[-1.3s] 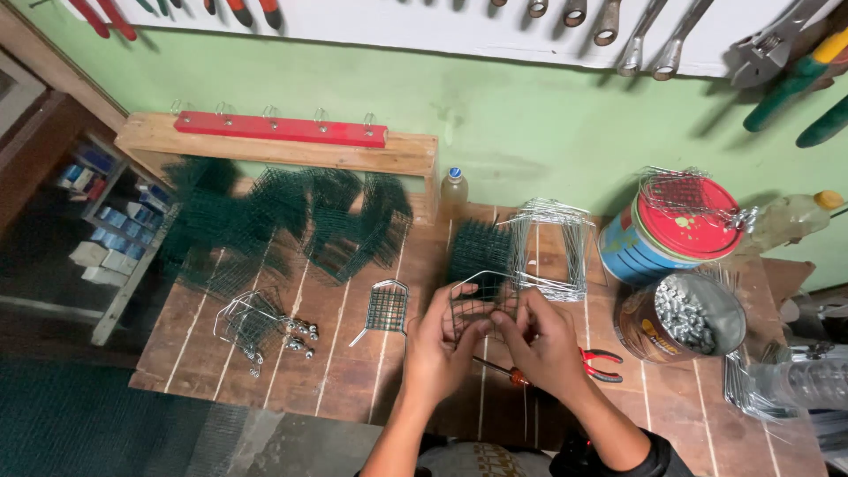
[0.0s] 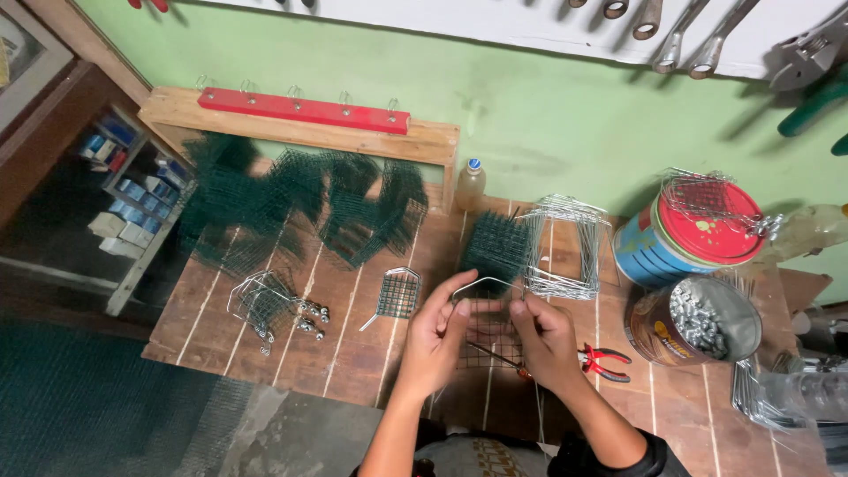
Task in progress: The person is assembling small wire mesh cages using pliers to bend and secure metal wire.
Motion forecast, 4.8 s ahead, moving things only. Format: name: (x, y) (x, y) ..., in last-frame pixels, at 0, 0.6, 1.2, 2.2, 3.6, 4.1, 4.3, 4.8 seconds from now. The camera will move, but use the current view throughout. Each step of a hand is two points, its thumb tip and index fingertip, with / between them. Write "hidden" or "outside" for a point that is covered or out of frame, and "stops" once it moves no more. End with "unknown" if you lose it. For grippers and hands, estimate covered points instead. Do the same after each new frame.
bent wire frame with green mesh panel: (488, 318) (481, 318) (457, 302) (402, 298) stops
left hand: (469, 304)/(477, 276) (476, 339)/(466, 275) (448, 323)/(421, 264) (382, 334)/(381, 310) (375, 320)/(375, 302) (376, 326)/(369, 301) (375, 328)/(374, 310) (379, 318)/(378, 306)
right hand: (515, 304)/(516, 324) (499, 310)/(506, 322) (480, 332)/(498, 334) (421, 333)/(427, 340) (420, 332)/(422, 331) (431, 333)/(434, 330) (420, 338)/(429, 337) (411, 328)/(424, 320)

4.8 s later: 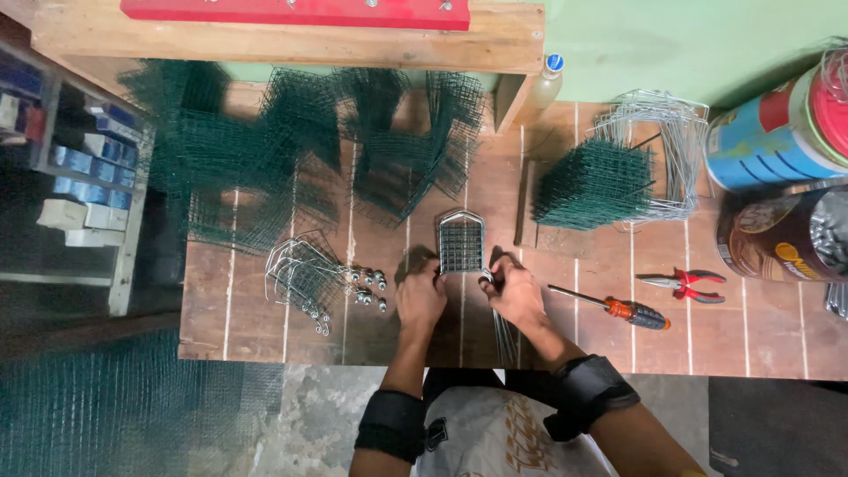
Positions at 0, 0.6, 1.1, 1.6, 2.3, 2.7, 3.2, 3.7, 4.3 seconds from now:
right hand: (484, 284)/(497, 273) (479, 276)/(486, 253) (474, 277)/(483, 265) (477, 278)/(484, 266) (481, 278)/(485, 272) (479, 282)/(488, 275) (481, 281)/(487, 275) (477, 280)/(489, 277) (469, 290)/(495, 243)

